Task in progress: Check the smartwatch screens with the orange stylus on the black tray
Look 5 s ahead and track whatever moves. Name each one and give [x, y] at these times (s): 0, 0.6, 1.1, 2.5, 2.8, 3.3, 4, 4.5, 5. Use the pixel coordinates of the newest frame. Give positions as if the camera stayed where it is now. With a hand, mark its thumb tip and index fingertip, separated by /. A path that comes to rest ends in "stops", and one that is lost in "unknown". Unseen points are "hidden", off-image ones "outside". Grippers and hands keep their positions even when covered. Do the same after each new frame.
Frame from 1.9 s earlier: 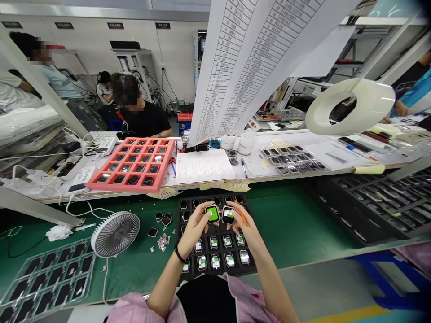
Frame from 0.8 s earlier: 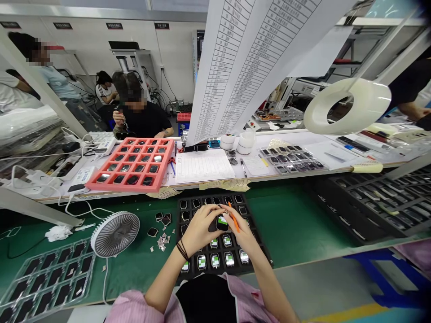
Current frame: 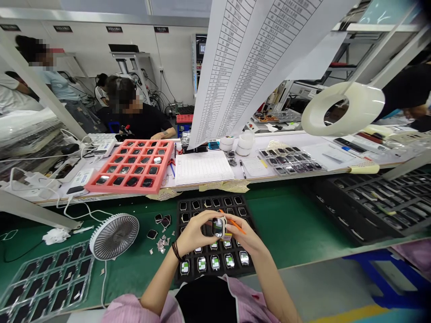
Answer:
orange stylus: [238, 228] hidden hidden [249, 214] [258, 228] [260, 228] [257, 233] [255, 224] [234, 223]
square smartwatch: [217, 228] [204, 211] [217, 227] [214, 223] [217, 225] [217, 225] [215, 227] [213, 224] [218, 221]
left hand: [215, 236]/[225, 218] [208, 219]/[208, 202] [216, 234]/[226, 216] [225, 231]/[218, 213] [228, 235]/[220, 215] [227, 234]/[220, 216] [227, 234]/[219, 216] [225, 229]/[219, 216] [224, 228]/[223, 212]
right hand: [225, 225]/[219, 214] [228, 226]/[219, 216] [225, 224]/[220, 217] [251, 208]/[230, 206] [265, 214]/[244, 229] [265, 215]/[244, 228] [263, 219]/[240, 235] [258, 220]/[241, 227] [221, 221]/[234, 230]

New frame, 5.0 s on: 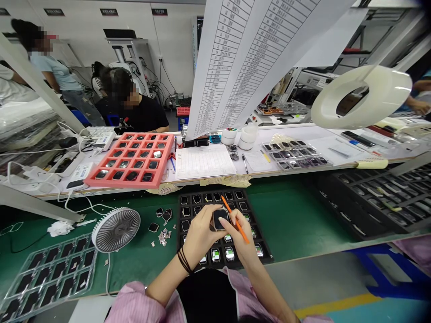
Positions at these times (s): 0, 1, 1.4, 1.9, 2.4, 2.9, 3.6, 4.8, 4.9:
orange stylus: [235, 220] [242, 214] [230, 216] [256, 214] [252, 212] [252, 208] [266, 208] [272, 208] [272, 207]
square smartwatch: [219, 218] [209, 208] [214, 221] [213, 220] [213, 220] hidden hidden hidden hidden
square smartwatch: [235, 219] [235, 219] [235, 219] [235, 215] [236, 211] [236, 199] stops
square smartwatch: [246, 216] [246, 216] [246, 216] [246, 215] [246, 215] [246, 203] [253, 207] [257, 207] [257, 206]
left hand: [225, 225]/[224, 209] [218, 215]/[211, 202] [218, 224]/[216, 215] [232, 221]/[233, 216] [237, 220]/[236, 211] [236, 205]/[235, 198] [239, 204]/[237, 200] [235, 203]/[237, 199] [236, 202]/[237, 197]
right hand: [222, 218]/[235, 227] [233, 213]/[237, 221] [222, 214]/[223, 211] [247, 213]/[246, 213] [245, 209]/[245, 209] [246, 205]/[245, 202] [257, 204]/[253, 204] [264, 205]/[257, 203] [263, 205]/[257, 202]

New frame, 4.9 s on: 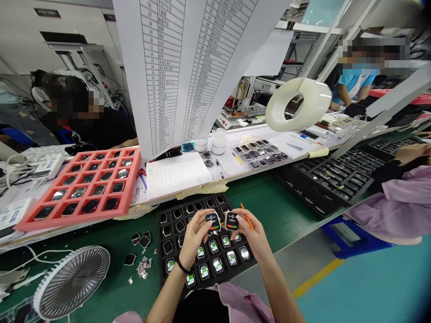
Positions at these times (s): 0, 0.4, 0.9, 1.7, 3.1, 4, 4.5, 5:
square smartwatch: [212, 221] [207, 218] [207, 222] [209, 223] [209, 227] [208, 225] [207, 226] [204, 232]
left hand: [211, 220]/[213, 212] [214, 223]/[209, 209] [210, 222]/[208, 211] [206, 219]/[209, 212] [210, 222]/[211, 216] [209, 222]/[210, 216] [213, 228]/[209, 217] [207, 221]/[206, 223]
right hand: [238, 216]/[233, 213] [231, 218]/[228, 209] [229, 222]/[227, 212] [230, 219]/[227, 213] [231, 219]/[228, 215] [230, 220]/[228, 214] [225, 225]/[226, 214] [226, 218]/[226, 216]

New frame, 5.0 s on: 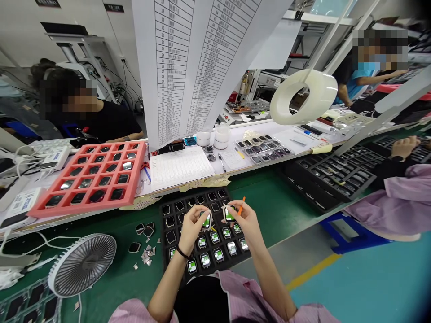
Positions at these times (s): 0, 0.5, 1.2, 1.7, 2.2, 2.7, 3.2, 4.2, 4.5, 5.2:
orange stylus: [241, 207] [241, 206] [242, 207] [242, 208] [243, 208] [242, 208] [242, 209] [245, 206] [243, 208] [233, 212]
square smartwatch: [207, 220] [207, 212] [208, 212] [209, 213] [209, 212] [209, 213] [209, 213] [222, 225] [209, 209] [216, 218]
left hand: [210, 210]/[208, 212] [213, 215]/[208, 204] [211, 213]/[209, 204] [209, 212]/[210, 204] [210, 214]/[209, 203] [216, 220]/[210, 204] [215, 220]/[210, 204] [224, 234]/[225, 216] [214, 215]/[210, 201] [216, 222]/[224, 207]
right hand: [228, 207]/[228, 206] [223, 213]/[227, 201] [232, 205]/[230, 204] [232, 205]/[231, 205] [234, 206]/[231, 204] [232, 205]/[229, 205] [233, 205]/[230, 205] [233, 205]/[230, 203] [232, 205]/[228, 204] [222, 213]/[219, 204]

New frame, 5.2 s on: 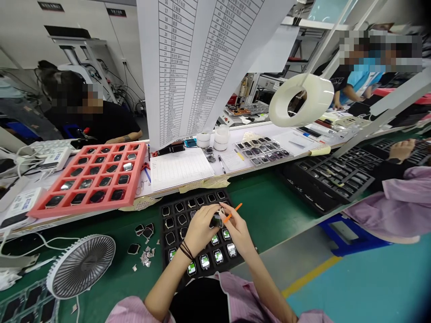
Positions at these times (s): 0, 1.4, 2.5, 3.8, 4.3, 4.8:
orange stylus: [233, 213] [235, 212] [255, 232] [237, 222] [238, 218] [240, 212]
left hand: [216, 222]/[223, 208] [220, 226]/[218, 209] [220, 229]/[215, 210] [214, 227]/[218, 209] [220, 226]/[217, 206] [220, 218]/[217, 202]
right hand: [222, 214]/[219, 205] [229, 212]/[223, 206] [255, 227]/[236, 232] [225, 217]/[229, 223] [223, 214]/[233, 220] [226, 207]/[236, 214]

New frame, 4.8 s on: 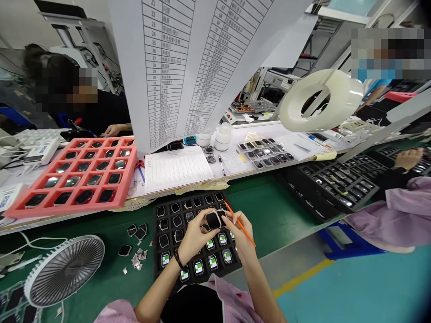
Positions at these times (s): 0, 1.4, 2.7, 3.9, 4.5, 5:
orange stylus: [240, 223] [232, 220] [196, 230] [197, 221] [201, 226] [200, 228]
square smartwatch: [165, 258] [165, 258] [173, 240] [169, 230] [169, 239] [168, 240]
square smartwatch: [179, 252] [179, 252] [179, 252] [186, 226] [186, 235] [184, 236]
black compartment tray: [198, 234] [199, 235] [203, 222] stops
left hand: [217, 228]/[215, 210] [154, 262]/[151, 262] [173, 246]/[172, 237] [170, 227]/[173, 220] [173, 236]/[175, 224] [169, 236]/[175, 223]
right hand: [224, 217]/[235, 225] [228, 222]/[231, 228] [192, 232]/[189, 234] [186, 230]/[185, 218] [189, 228]/[184, 222] [188, 232]/[184, 223]

